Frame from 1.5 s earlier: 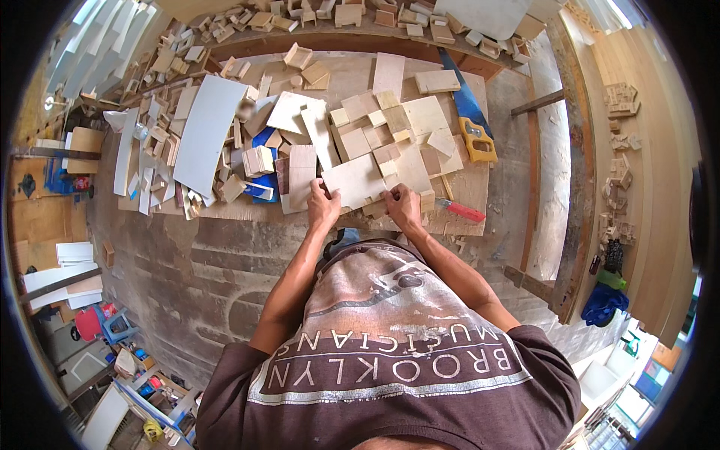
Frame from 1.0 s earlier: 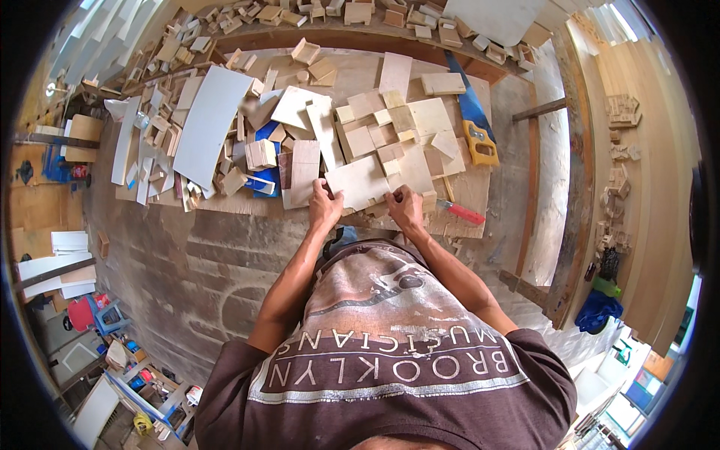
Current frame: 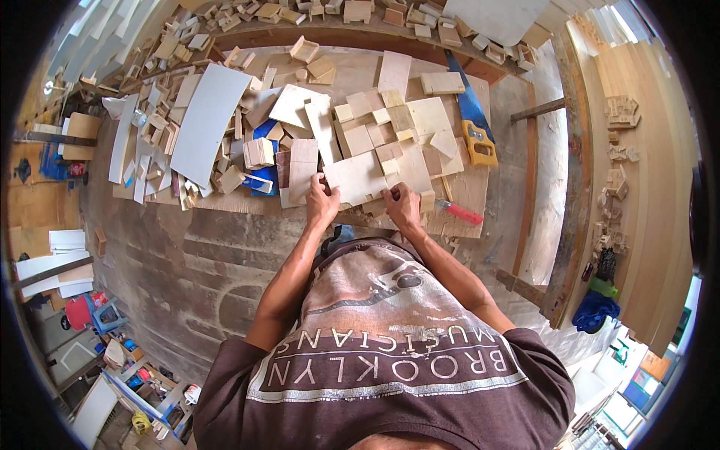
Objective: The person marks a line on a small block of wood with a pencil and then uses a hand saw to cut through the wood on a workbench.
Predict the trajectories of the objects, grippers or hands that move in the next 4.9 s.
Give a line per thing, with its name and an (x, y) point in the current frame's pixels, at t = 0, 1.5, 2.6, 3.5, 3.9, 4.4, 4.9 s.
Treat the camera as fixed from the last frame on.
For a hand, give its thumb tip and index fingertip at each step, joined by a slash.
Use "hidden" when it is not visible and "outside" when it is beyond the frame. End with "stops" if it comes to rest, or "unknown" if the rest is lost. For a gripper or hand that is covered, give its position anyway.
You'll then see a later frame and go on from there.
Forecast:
notched square wooden panel: (356, 178) (439, 196) (437, 200) (355, 264) (381, 241) (381, 243) (388, 234)
small pale wooden block: (444, 144) (444, 144) (444, 144) (414, 138) hidden hidden hidden
left hand: (337, 189)/(323, 175) (433, 221)/(425, 201) (418, 195)/(418, 189) (340, 280)/(338, 276) (362, 255)/(359, 249) (365, 257)/(360, 252) (371, 247)/(367, 240)
right hand: (385, 189)/(392, 194) (453, 202)/(461, 187) (458, 172)/(455, 178) (407, 141)/(415, 136) (441, 125)/(447, 118) (403, 138)/(405, 128) (410, 141)/(416, 133)

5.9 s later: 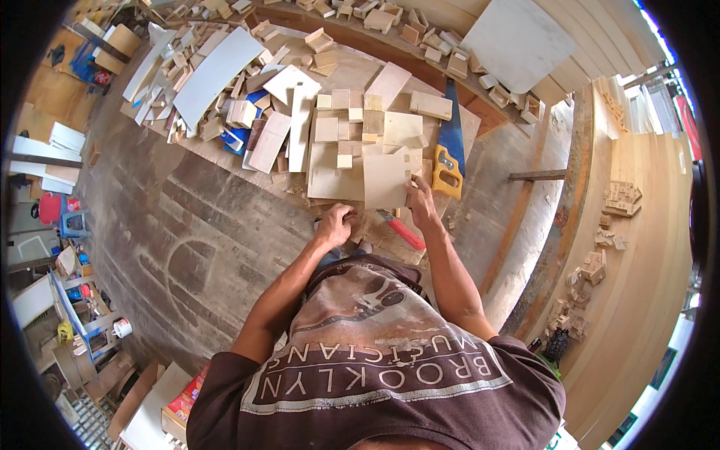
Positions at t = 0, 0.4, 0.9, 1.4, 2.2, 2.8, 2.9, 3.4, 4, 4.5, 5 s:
notched square wooden panel: (389, 180) (374, 183) (387, 182) (382, 170) (382, 170) (381, 170) (381, 171) (464, 185) (426, 192) (384, 170) (381, 171)
left hand: (352, 219)/(353, 211) (344, 218)/(342, 209) (340, 208)/(340, 200) (339, 180)/(339, 163) (366, 194)/(363, 172) (362, 192)/(367, 175) (360, 193)/(368, 175) (378, 207)/(368, 177) (398, 204)/(398, 178) (362, 211)/(359, 189) (353, 205)/(355, 187)
right hand: (405, 185)/(402, 175) (391, 187)/(389, 178) (407, 188)/(401, 182) (403, 172)/(398, 168) (407, 175)/(416, 167) (415, 171)/(424, 159) (404, 177)/(415, 168) (477, 200)/(471, 199) (446, 203)/(440, 204) (405, 173)/(400, 176) (401, 176)/(406, 177)

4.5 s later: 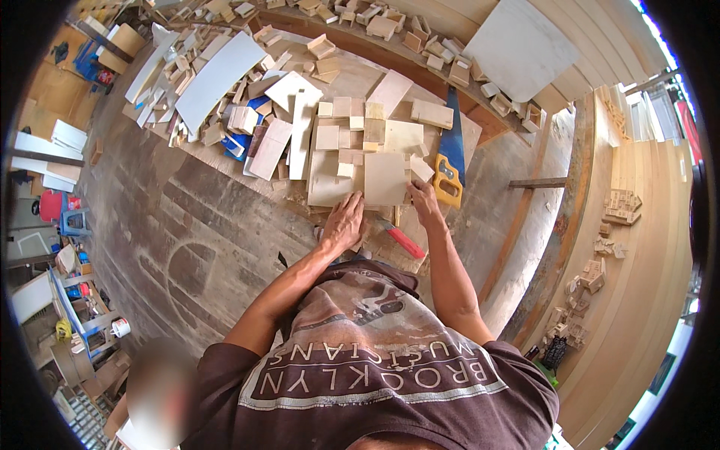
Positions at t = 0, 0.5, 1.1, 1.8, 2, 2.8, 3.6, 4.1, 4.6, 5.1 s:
notched square wooden panel: (385, 179) (382, 179) (383, 179) (384, 177) (384, 177) (379, 178) (378, 225) (332, 221) (391, 197) (388, 181)
left hand: (362, 219)/(359, 197) (354, 213)/(356, 195) (353, 212)/(356, 196) (367, 212)/(369, 191) (365, 209)/(366, 190) (366, 208)/(358, 190) (361, 231)/(362, 227) (317, 230)/(322, 226) (354, 197)/(344, 184) (346, 179)/(343, 162)
right hand: (406, 182)/(401, 185) (402, 184)/(407, 185) (409, 186)/(412, 184) outside outside (405, 198)/(412, 192) (410, 245)/(404, 234) (404, 199)/(407, 182) (409, 194)/(408, 181) (404, 176)/(407, 165)

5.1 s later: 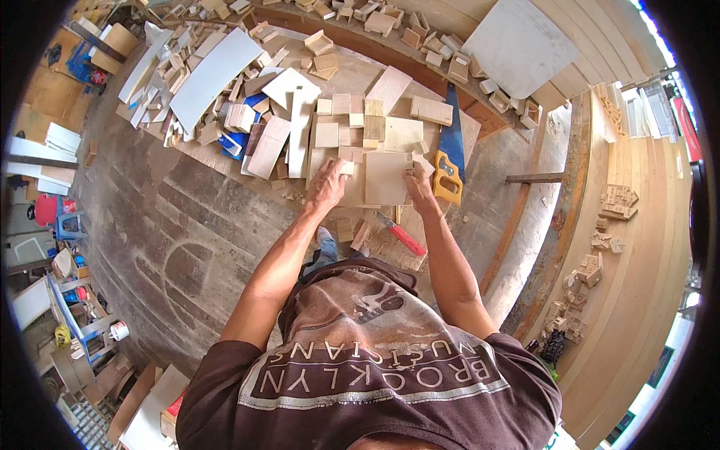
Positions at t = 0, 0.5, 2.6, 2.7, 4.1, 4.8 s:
left hand: (344, 177)/(341, 160) (345, 178)/(341, 163) (351, 190)/(341, 168) (350, 187)/(337, 164) (351, 170)/(330, 161) (365, 208)/(362, 186)
right hand: (403, 173)/(405, 161) (398, 171)/(412, 163) (388, 186)/(410, 161) stops

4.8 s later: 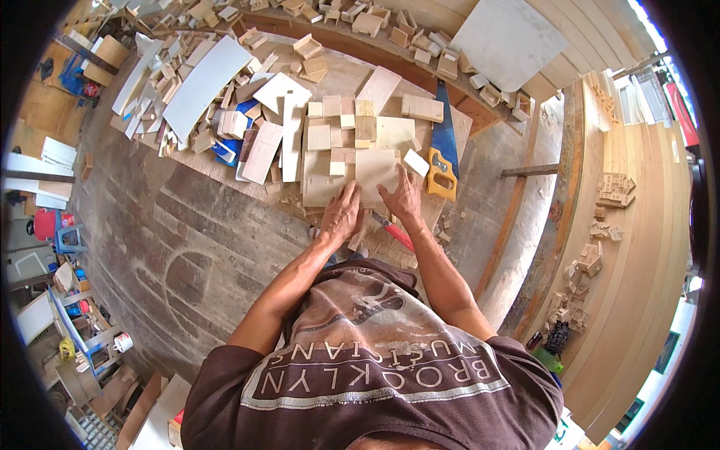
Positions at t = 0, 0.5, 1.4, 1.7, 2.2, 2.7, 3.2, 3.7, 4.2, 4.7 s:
long pale wooden strip: (292, 138) (292, 138) (292, 138) (292, 138) (292, 138) (292, 138) (290, 116) (271, 127) stops
dark pencil: hidden hidden hidden hidden hidden hidden hidden hidden (292, 132) (390, 174)
left hand: (360, 208)/(357, 186) (361, 211)/(357, 187) (364, 210)/(366, 187) (361, 210)/(366, 188) (352, 209)/(366, 187) (361, 210)/(368, 193) (372, 216)/(379, 192) (363, 217)/(376, 194) (363, 217)/(375, 193) (353, 214)/(365, 190)
right hand: (379, 188)/(399, 164) (382, 187)/(399, 166) (429, 185)/(438, 176) (443, 162)/(447, 154) (407, 231)/(409, 220) (375, 192)/(376, 182) (275, 162)/(291, 141) (292, 148)/(296, 143) (291, 150)/(298, 144) (386, 181)/(389, 174)

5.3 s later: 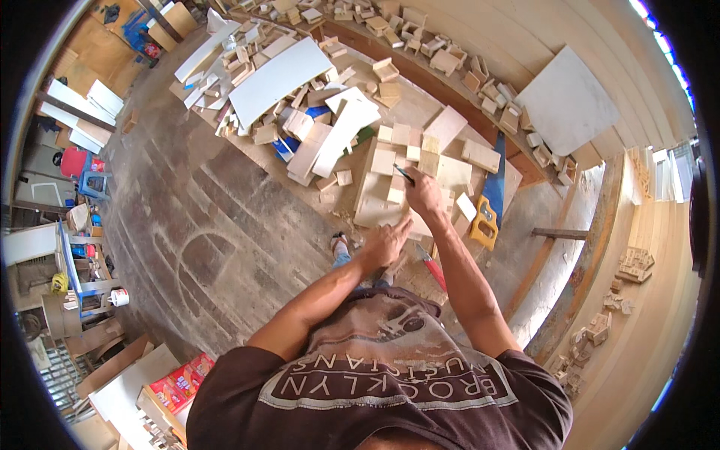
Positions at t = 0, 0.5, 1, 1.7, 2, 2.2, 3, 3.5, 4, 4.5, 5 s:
long pale wooden strip: (340, 137) (340, 137) (350, 139) (341, 165) (390, 151) (443, 200) (408, 218) (409, 220) (411, 217) (413, 219) (419, 219)
dark pencil: (404, 174) (376, 155) (353, 139) (385, 137) (404, 136) (456, 189) (417, 211) (419, 215) (421, 213) (425, 212) (453, 216)
left hand: (398, 244)/(409, 220) (409, 248)/(417, 225) (403, 241)/(412, 223) (404, 242)/(412, 222) (402, 242)/(411, 222) (406, 249)/(416, 228) (407, 259)/(412, 232) (404, 262)/(411, 232) (404, 259)/(411, 231) stops
right hand: (406, 179)/(405, 170) (367, 124)/(350, 118) (367, 137)/(352, 132) (351, 145)/(345, 143) (415, 147)/(410, 135) (458, 197)/(456, 186) (425, 228)/(422, 208) (425, 229)/(423, 211) (424, 228)/(426, 210) (427, 230)/(431, 208) (447, 239)/(456, 212)

